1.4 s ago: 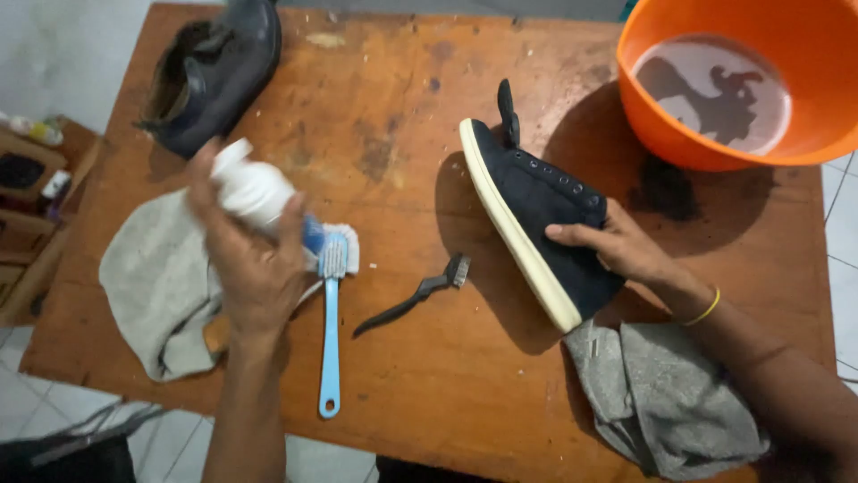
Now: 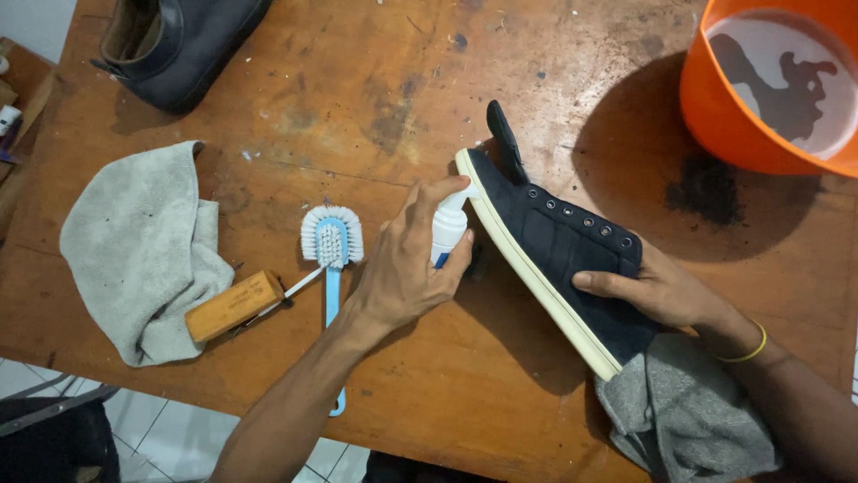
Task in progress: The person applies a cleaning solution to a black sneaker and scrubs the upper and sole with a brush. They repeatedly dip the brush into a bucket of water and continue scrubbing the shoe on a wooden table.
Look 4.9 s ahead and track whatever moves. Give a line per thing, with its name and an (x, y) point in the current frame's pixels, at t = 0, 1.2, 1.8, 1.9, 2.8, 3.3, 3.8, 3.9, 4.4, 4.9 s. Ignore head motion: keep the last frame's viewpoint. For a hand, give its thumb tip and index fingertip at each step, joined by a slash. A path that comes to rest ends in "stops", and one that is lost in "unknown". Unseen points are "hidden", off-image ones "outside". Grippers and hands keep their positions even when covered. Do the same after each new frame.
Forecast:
black sneaker with cream sole: (556, 258) (554, 253) (561, 252) (560, 253) (596, 298) (574, 274) (590, 267) (581, 268) (571, 261) (568, 258)
white foam pump bottle: (449, 228) (474, 255) (384, 181) (387, 168) stops
small black scrubbing brush: (427, 302) (427, 302) (427, 302) (427, 302) (586, 151) (665, 109) (749, 65) (783, 45) (527, 88) (345, 118)
left hand: (468, 236)/(463, 186) (487, 257)/(494, 215) (407, 188)/(371, 129) (423, 189)/(335, 127) (609, 185)/(660, 175) (789, 77)/(816, 82) (758, 70)/(806, 49) (768, 36)/(841, 16) (623, 53)/(614, 53) (404, 179)/(370, 157)
right hand: (578, 280)/(559, 240) (571, 264)/(554, 248) (576, 262)/(556, 238) (575, 262)/(558, 241) (579, 277)/(550, 225) (575, 261)/(560, 219) (593, 260)/(575, 240) (585, 260)/(564, 230) stops

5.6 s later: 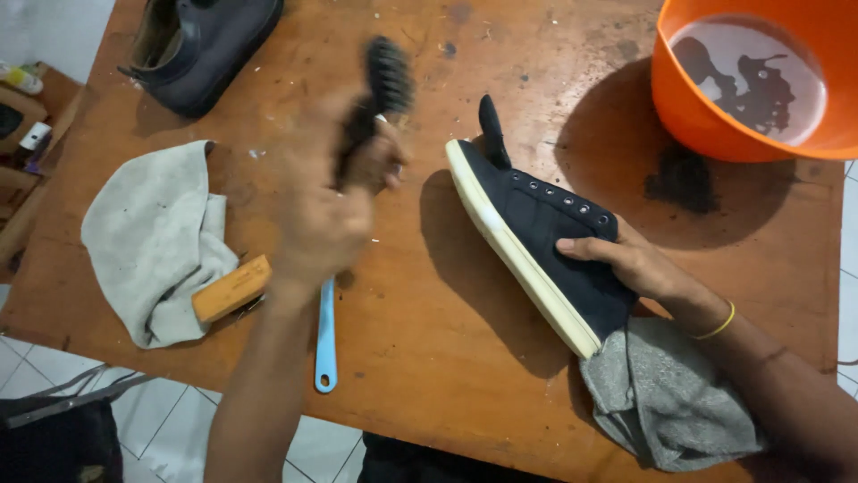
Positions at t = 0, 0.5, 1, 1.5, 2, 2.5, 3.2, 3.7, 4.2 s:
black sneaker with cream sole: (543, 247) (563, 246) (552, 239) (559, 246) (558, 236) (556, 238) (557, 238) (554, 241) (562, 256)
white foam pump bottle: (370, 154) (370, 154) (370, 154) (370, 154) (370, 154) (370, 154) (372, 123) (368, 65) (368, 65)
small black scrubbing brush: (362, 121) (466, 134) (443, 102) (454, 115) (367, 215) (270, 212) (338, 118) (333, 95) (468, 119)
blue brush with white bristles: (327, 306) (327, 306) (327, 306) (327, 306) (327, 306) (296, 211) hidden hidden (313, 191)
wooden block brush: (232, 290) (232, 290) (232, 290) (232, 290) (232, 290) (213, 275) (236, 242) stops
left hand: (382, 135)/(386, 90) (493, 105)/(495, 139) (478, 69)/(457, 119) (484, 82)/(452, 126) (446, 245)/(395, 211) (313, 212)/(287, 181) (405, 131)/(366, 90) (423, 106)/(334, 42) (516, 122)/(515, 97)
right hand: (554, 239)/(551, 253) (565, 241)/(570, 263) (564, 250)/(557, 245) (572, 254)/(561, 240) (573, 247)/(562, 229) (569, 246)/(555, 228) (570, 247)/(559, 232) (569, 250)/(560, 246) (577, 263)/(562, 237)

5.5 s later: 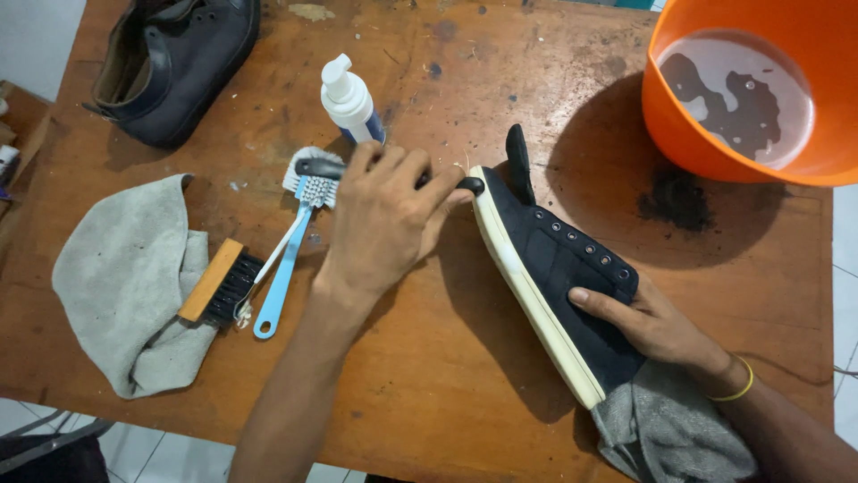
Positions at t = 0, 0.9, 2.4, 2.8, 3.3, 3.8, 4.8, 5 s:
small black scrubbing brush: (395, 174) (408, 159) (403, 142) (415, 153) (411, 149) (403, 140) (399, 141) (410, 147)
left hand: (467, 198)/(458, 177) (495, 200)/(486, 173) (485, 165)/(466, 146) (499, 204)/(497, 171) (491, 189)/(483, 160) (488, 181)/(474, 153) (486, 173)/(462, 149) (495, 187)/(484, 157)

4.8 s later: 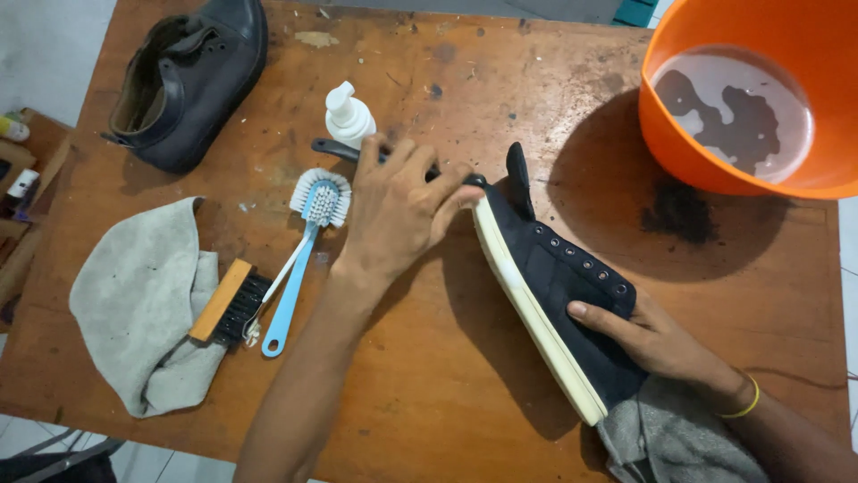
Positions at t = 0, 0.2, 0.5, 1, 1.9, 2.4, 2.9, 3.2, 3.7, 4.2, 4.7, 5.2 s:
small black scrubbing brush: (399, 164) (410, 169) (406, 170) (415, 178) (404, 168) (403, 174) (408, 166) (411, 170) (417, 169) (426, 178) (423, 179) (415, 173)
left hand: (484, 193)/(460, 170) (494, 206)/(483, 177) (492, 212)/(474, 184) (497, 230)/(491, 198) (494, 223)/(485, 193) (490, 221)/(476, 191) (490, 205)/(475, 176) (492, 218)/(484, 186) (500, 222)/(489, 189) (507, 228)/(495, 200) (503, 233)/(495, 201) (492, 228)/(483, 195)

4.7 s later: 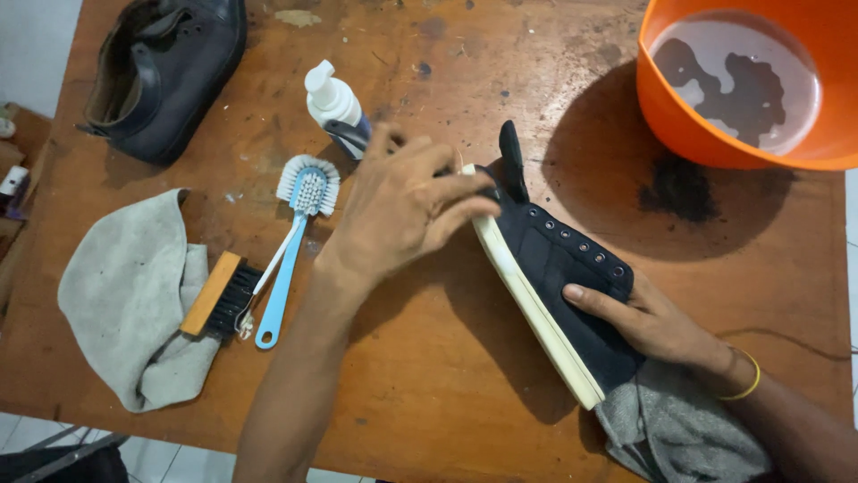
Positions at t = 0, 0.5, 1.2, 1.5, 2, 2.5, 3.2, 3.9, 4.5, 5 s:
small black scrubbing brush: (413, 161) (405, 155) (435, 203) (407, 155) (403, 162) (410, 165) (406, 161) (395, 155) (398, 164) (399, 172)
left hand: (497, 217)/(488, 183) (485, 212)/(476, 177) (483, 237)/(482, 204) (489, 208)/(481, 175) (492, 214)/(483, 177) (497, 221)/(488, 187) (500, 215)/(493, 174) (477, 198)/(471, 168) (471, 196)/(465, 164) (479, 211)/(474, 174)

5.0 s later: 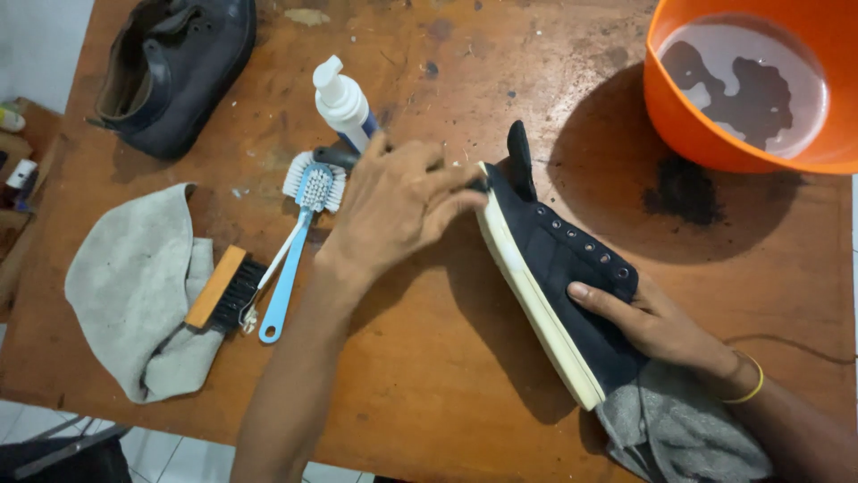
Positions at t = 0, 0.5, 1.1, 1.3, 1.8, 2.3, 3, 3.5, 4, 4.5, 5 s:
black sneaker with cream sole: (558, 283) (563, 269) (562, 270) (562, 269) (562, 271) (563, 266) (566, 264) (564, 264) (564, 266) (560, 263) (557, 262)
small black scrubbing brush: (402, 169) (435, 222) (423, 200) (430, 215) (450, 239) (427, 215) (429, 195) (433, 200) (443, 212) (415, 202) (414, 198)
left hand: (482, 208)/(478, 171) (511, 256)/(506, 238) (482, 204)/(498, 202) (504, 234)/(501, 228) (518, 265)/(515, 252) (509, 233)/(485, 219) (491, 213)/(487, 196) (491, 215)/(490, 206) (494, 242)/(500, 226) (477, 219)/(482, 194) (477, 214)/(468, 196)
right hand: (573, 289)/(552, 260) (577, 277)/(567, 278) (576, 279)/(566, 278) (574, 277)/(567, 278) (574, 281)/(560, 274) (574, 279)/(561, 266) (579, 275)/(565, 265) (575, 277)/(564, 269) (570, 278)/(564, 295) (553, 311)/(544, 259) (559, 308)/(546, 267)

